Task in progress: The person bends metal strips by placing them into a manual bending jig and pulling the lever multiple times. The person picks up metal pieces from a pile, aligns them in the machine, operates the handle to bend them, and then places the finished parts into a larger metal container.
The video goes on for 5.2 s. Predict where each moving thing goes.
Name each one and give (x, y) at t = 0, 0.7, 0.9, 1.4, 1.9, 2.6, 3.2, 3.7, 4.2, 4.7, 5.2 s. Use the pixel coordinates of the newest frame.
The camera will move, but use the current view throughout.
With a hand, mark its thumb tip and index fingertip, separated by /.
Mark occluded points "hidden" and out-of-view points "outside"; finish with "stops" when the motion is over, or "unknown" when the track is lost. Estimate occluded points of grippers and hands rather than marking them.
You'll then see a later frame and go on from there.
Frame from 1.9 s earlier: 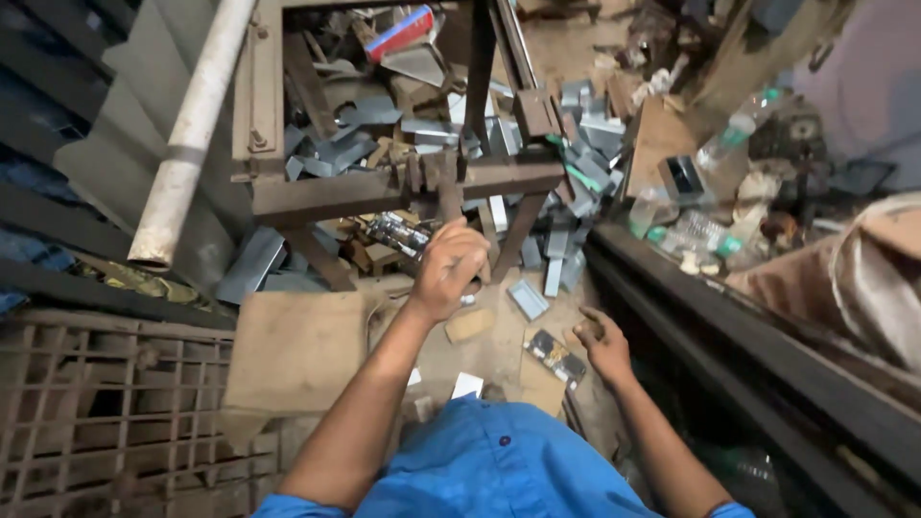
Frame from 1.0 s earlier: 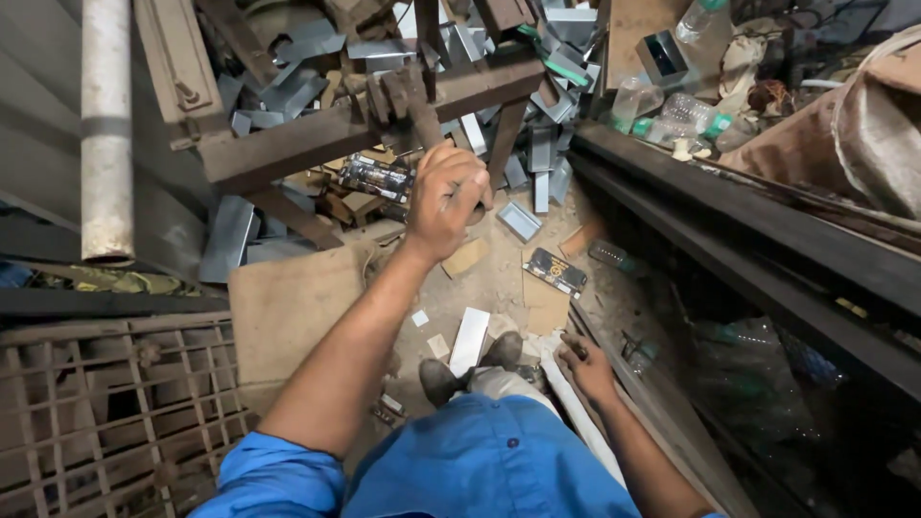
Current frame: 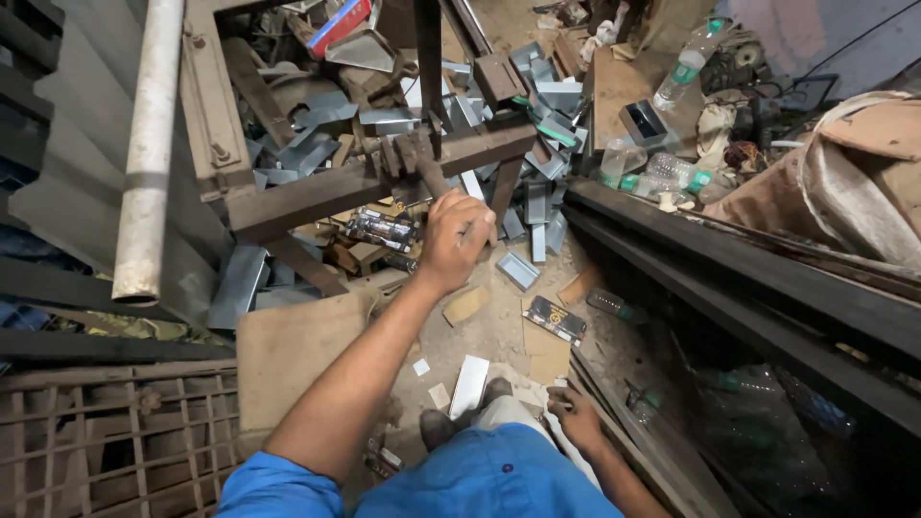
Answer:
left hand: (490, 215)/(486, 236) (493, 212)/(488, 237) (491, 212)/(488, 238) (492, 211)/(487, 237) (491, 212)/(484, 240) (497, 211)/(489, 239) (491, 216)/(485, 238) (495, 219)/(490, 195) (473, 207)/(484, 194) (460, 205)/(469, 192) (476, 209)/(491, 189)
right hand: (548, 402)/(547, 389) (539, 404)/(538, 389) (542, 403)/(541, 388) (549, 411)/(549, 398) (546, 412)/(546, 400) (578, 374)/(576, 361) (515, 252)/(521, 195) (424, 244)/(419, 185) (431, 224)/(412, 180) (433, 221)/(407, 188) (462, 205)/(438, 150)

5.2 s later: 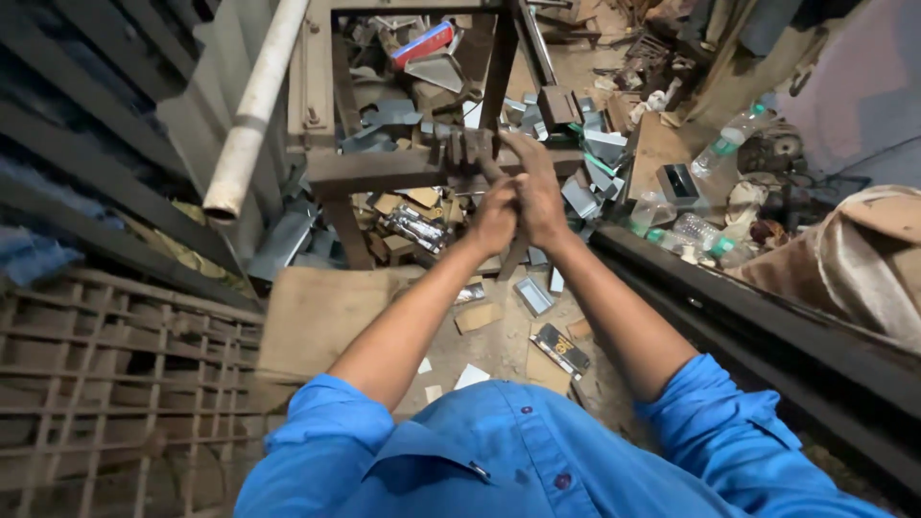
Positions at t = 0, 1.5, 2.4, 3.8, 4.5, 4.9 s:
rusty steel pipe lever handle: (498, 181) (478, 167) (469, 171) stops
left hand: (516, 202)/(534, 187) (268, 247)/(259, 254) (279, 272)/(262, 268) (293, 230)/(282, 227) stops
right hand: (520, 176)/(507, 133) (476, 188)/(495, 176) (470, 186)/(495, 190) (486, 182)/(511, 184) stops

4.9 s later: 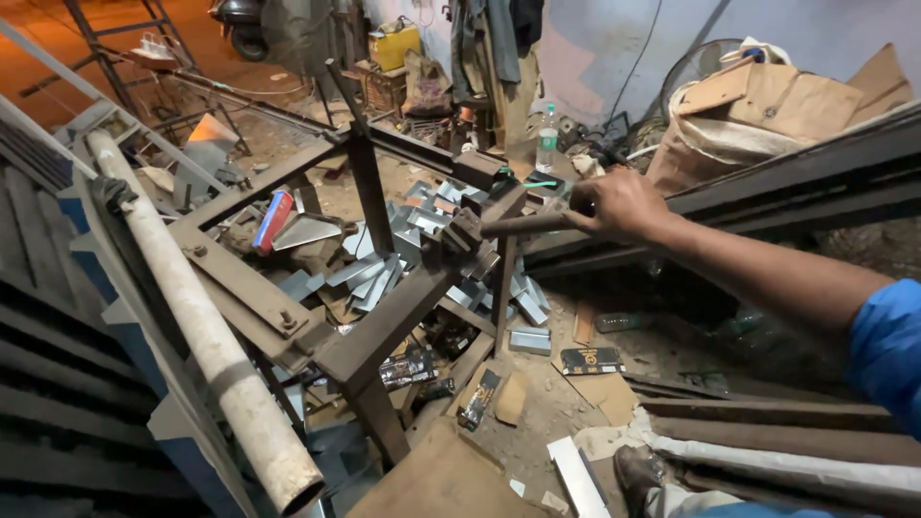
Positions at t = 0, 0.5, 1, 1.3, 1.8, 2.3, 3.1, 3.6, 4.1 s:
galvanized sheet metal strip with folded edge: hidden hidden hidden hidden (371, 505) (459, 509) (550, 374) (581, 335) (553, 327)
left hand: (341, 472)/(326, 480) (336, 473)/(323, 480) (345, 481)/(334, 488) (351, 491)/(343, 497) (425, 507)/(424, 508) outside (536, 409)/(535, 424) (622, 384)/(596, 366) (525, 336)/(530, 350)
right hand: (568, 216)/(577, 201) (571, 210)/(579, 196) (572, 205)/(583, 190) (568, 211)/(581, 193) (573, 219)/(584, 205) (579, 211)/(580, 207) (584, 352)/(571, 336) (575, 328)/(575, 335) (578, 313)/(570, 285)

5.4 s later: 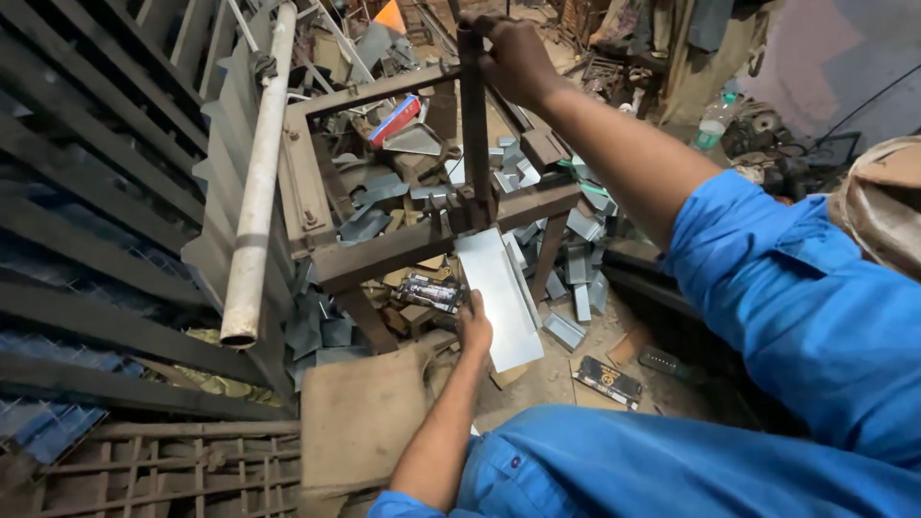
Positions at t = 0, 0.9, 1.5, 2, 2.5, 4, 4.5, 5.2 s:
right hand: (479, 56)/(465, 20) (458, 34)/outside (457, 37)/outside (458, 37)/outside (461, 38)/outside (448, 33)/(441, 2) stops

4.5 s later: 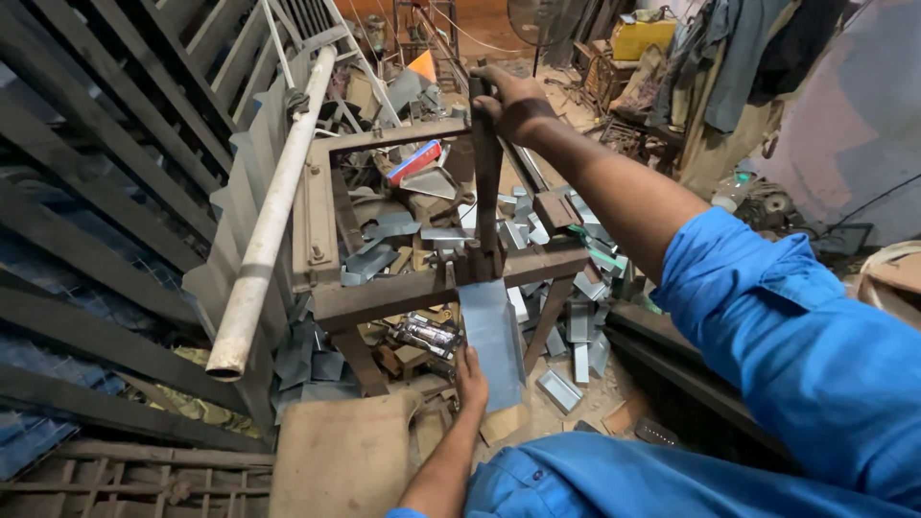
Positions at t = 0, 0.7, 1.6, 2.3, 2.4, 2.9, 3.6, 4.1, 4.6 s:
left hand: (470, 347)/(467, 340) (470, 346)/(463, 342) (466, 343)/(463, 340) (469, 343)/(457, 340) (467, 345)/(458, 340) (470, 345)/(465, 343) (467, 336)/(462, 332) (461, 322)/(451, 319) (469, 311)/(452, 308)

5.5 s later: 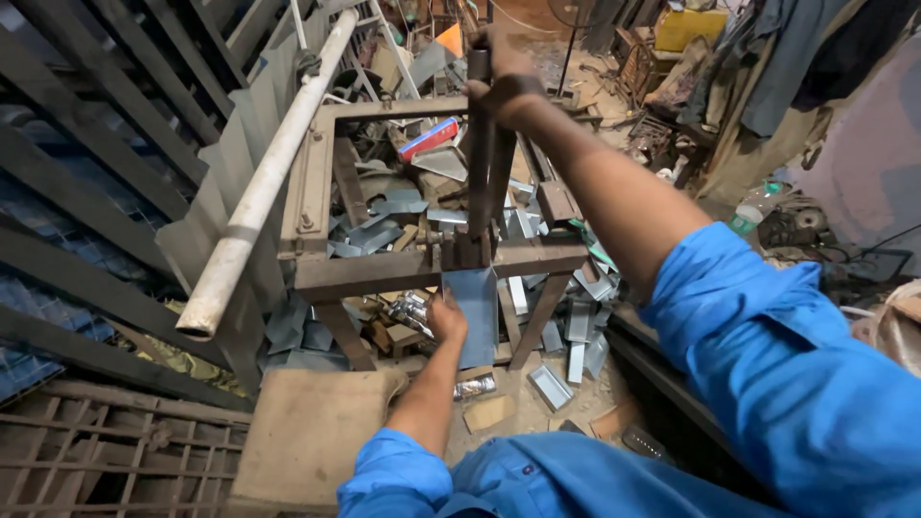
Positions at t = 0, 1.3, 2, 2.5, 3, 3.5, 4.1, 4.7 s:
rusty steel pipe lever handle: (479, 148) (484, 147) (489, 160) (514, 277) (516, 292) (512, 278) (516, 241) (514, 226)
left hand: (447, 291)/(447, 294) (461, 304)/(449, 297) (488, 65)/(494, 74) (531, 307)/(541, 276) (529, 321)/(543, 290) (540, 307)/(542, 297) (570, 233)/(546, 245) (566, 204)/(544, 225)
right hand: (468, 87)/(489, 52) (479, 89)/(482, 91) (478, 113)/(476, 112) (511, 310)/(519, 297) (511, 333)/(519, 305) (482, 404)/(471, 368) (475, 359)/(467, 340) (477, 358)/(466, 333)

